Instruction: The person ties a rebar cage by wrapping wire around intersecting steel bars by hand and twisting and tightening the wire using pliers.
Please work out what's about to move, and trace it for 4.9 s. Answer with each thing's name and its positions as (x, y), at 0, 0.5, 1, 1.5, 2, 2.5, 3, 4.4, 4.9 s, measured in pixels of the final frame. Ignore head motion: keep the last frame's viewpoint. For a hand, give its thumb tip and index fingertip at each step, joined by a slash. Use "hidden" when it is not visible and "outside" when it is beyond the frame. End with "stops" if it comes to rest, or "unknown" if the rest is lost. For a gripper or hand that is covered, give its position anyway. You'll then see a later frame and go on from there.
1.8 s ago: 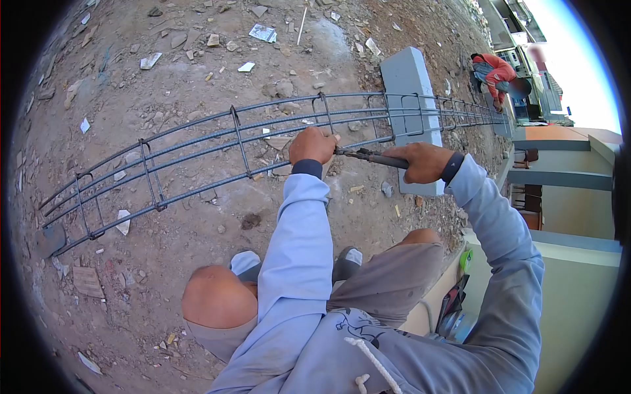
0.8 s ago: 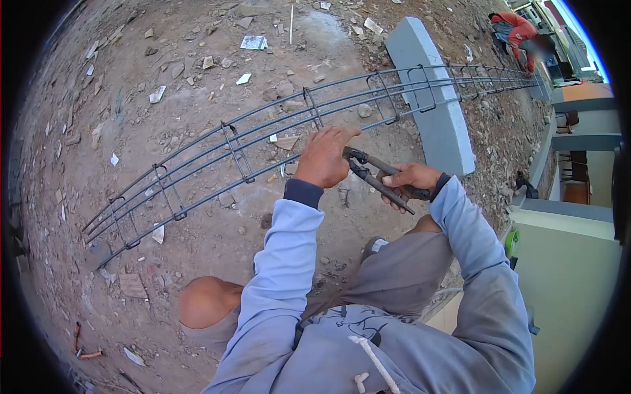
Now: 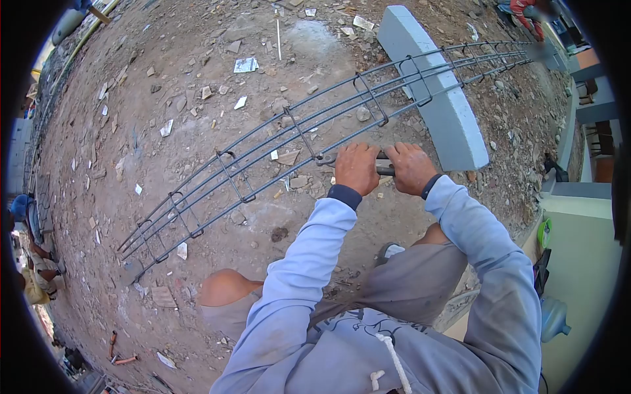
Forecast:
dark metal pliers: (381, 164) (374, 175) (383, 180) (382, 179) (387, 165) (380, 181) (381, 180) (355, 173) (355, 184)
left hand: (372, 165)/(377, 151) (380, 192)/(389, 163) (371, 186)/(381, 174) (383, 192)/(386, 169) (379, 180)/(382, 167) (375, 191)/(384, 167) (369, 189)/(384, 171) (367, 181)/(375, 174) (373, 195)/(392, 168)
right hand: (397, 169)/(392, 155) (385, 193)/(387, 201) (398, 196)/(400, 181) (383, 194)/(390, 206) (392, 192)/(396, 166) (386, 202)/(391, 199) (385, 208)/(401, 183) (391, 194)/(392, 180) (381, 207)/(389, 212)

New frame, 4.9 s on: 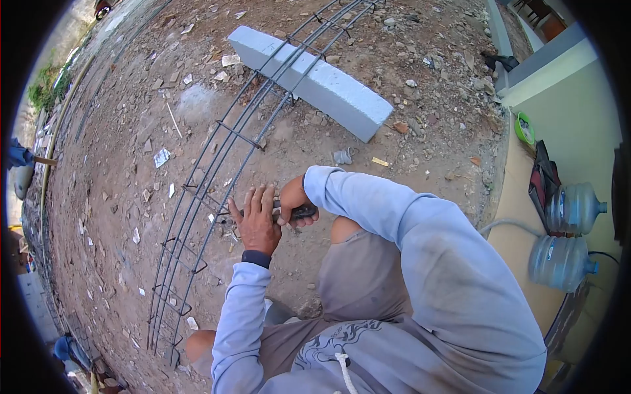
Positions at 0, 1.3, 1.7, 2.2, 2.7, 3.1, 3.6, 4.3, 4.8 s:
dark metal pliers: (276, 210) (312, 155) stops
long thin tie wire: hidden (404, 147) (423, 122) (284, 141) (380, 187) (369, 182) (376, 176) (366, 179) (368, 165)
left hand: (275, 218)/(271, 188) (246, 145)/(248, 154) (248, 140)/(251, 151) (252, 141)/(256, 148) (252, 143)/(252, 148) (254, 142)/(247, 134) (254, 142)/(255, 136) (250, 146)/(255, 136) (256, 140)/(257, 145)
right hand: (282, 226)/(296, 225) (404, 134)/(405, 132) (440, 107)/(436, 105) (303, 141)/(301, 140) (268, 138)/(264, 136) (265, 140)/(260, 138) (261, 143)/(265, 143) stops

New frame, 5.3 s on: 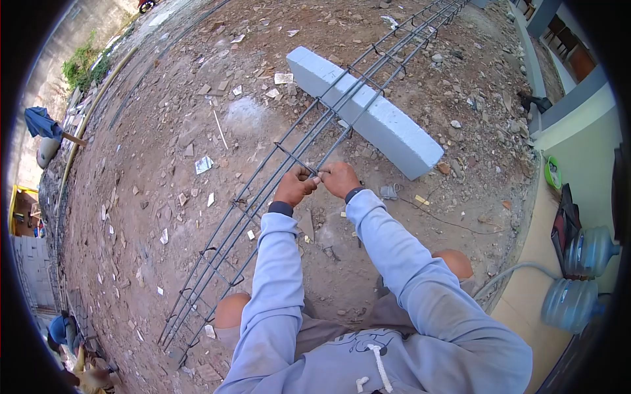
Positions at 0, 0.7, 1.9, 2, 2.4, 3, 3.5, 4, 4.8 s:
long thin tie wire: (420, 209) (415, 205) (405, 217) (407, 217) (409, 193) (410, 207) (409, 218) (408, 217) (425, 209)
left hand: (319, 179)/(312, 177) (316, 183)/(308, 183) (306, 174)/(312, 182) (307, 173)/(313, 180) (307, 172)/(310, 175) (307, 172)/(310, 176) (310, 174)/(312, 175) (309, 172)/(309, 169) (304, 170)/(306, 169)

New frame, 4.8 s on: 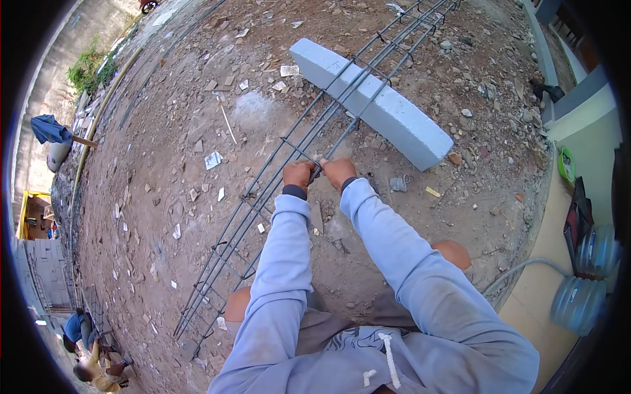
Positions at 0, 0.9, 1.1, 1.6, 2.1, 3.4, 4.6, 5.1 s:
dark metal pliers: (374, 180) (374, 180) (374, 180) (374, 180) (374, 180) (358, 169) (359, 191) (367, 180)
long thin tie wire: (434, 202) (439, 201) (439, 201) (435, 214) (331, 179) (365, 238) (388, 248) hidden
left hand: (311, 164)/(313, 162) (315, 172)/(318, 166) (319, 179)/(323, 167) (314, 180)/(321, 167) (317, 181)/(320, 169) (317, 174)/(334, 170) (336, 165)/(351, 165) (340, 156)/(350, 161)
right hand: (323, 161)/(328, 171) (323, 162)/(323, 173) (324, 166)/(321, 175) (323, 180)/(328, 176) (336, 177)/(336, 188) (379, 183)/(363, 157) (353, 196)/(365, 205) (391, 195)/(388, 171)

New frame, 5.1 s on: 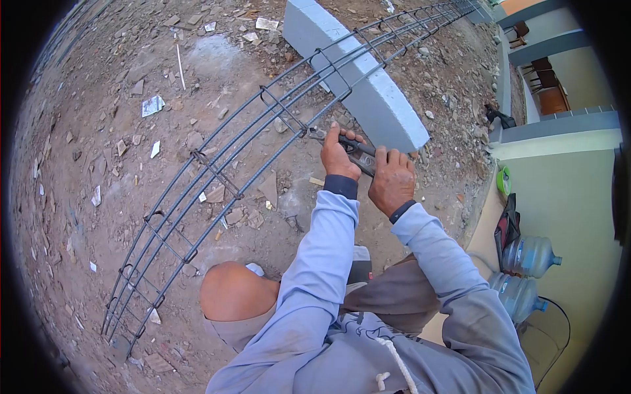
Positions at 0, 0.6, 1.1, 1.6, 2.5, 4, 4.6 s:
dark metal pliers: (359, 155) (353, 164) (354, 160) (357, 162) (356, 164) (348, 158) (343, 168)
long thin tie wire: hidden hidden hidden hidden (385, 232) hidden (395, 210)
left hand: (333, 123)/(342, 131) (329, 131)/(341, 137) (329, 127)/(340, 137) (328, 129)/(343, 137) (331, 132)/(346, 130) (328, 129)/(339, 139) (327, 138)/(332, 139)
right hand: (381, 175)/(383, 150) (365, 187)/(374, 175) (367, 180)/(371, 169) (365, 189)/(381, 157) (360, 184)/(367, 194) (372, 184)/(381, 168) (367, 177)/(372, 188)

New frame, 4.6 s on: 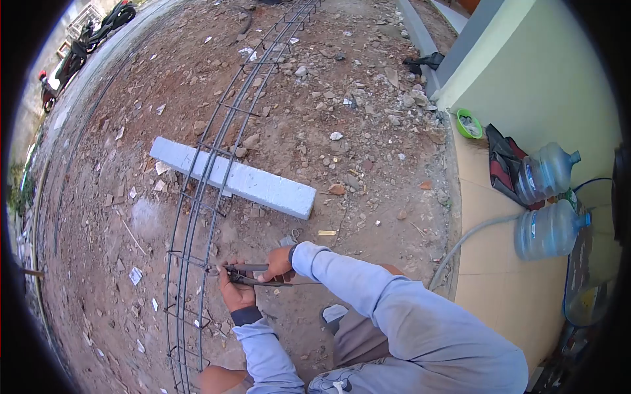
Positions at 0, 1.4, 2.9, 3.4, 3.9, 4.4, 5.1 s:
dark metal pliers: (251, 274) (272, 181) (280, 188) stops
long thin tie wire: (314, 284) (277, 244) (235, 215) (234, 211) (224, 208) (221, 206) (218, 207)
left hand: (218, 267)/(226, 263) (225, 239)/(229, 238) (212, 213)/(210, 215) (215, 207)/(211, 210) (216, 206)/(207, 206) (217, 204)/(208, 197) (210, 203)/(214, 200)
right hand: (261, 280)/(278, 280) (287, 184)/(293, 171) (252, 214)/(249, 214) (247, 210)/(244, 208) (229, 206)/(224, 205) (224, 205)/(223, 205) (222, 206)/(224, 206)

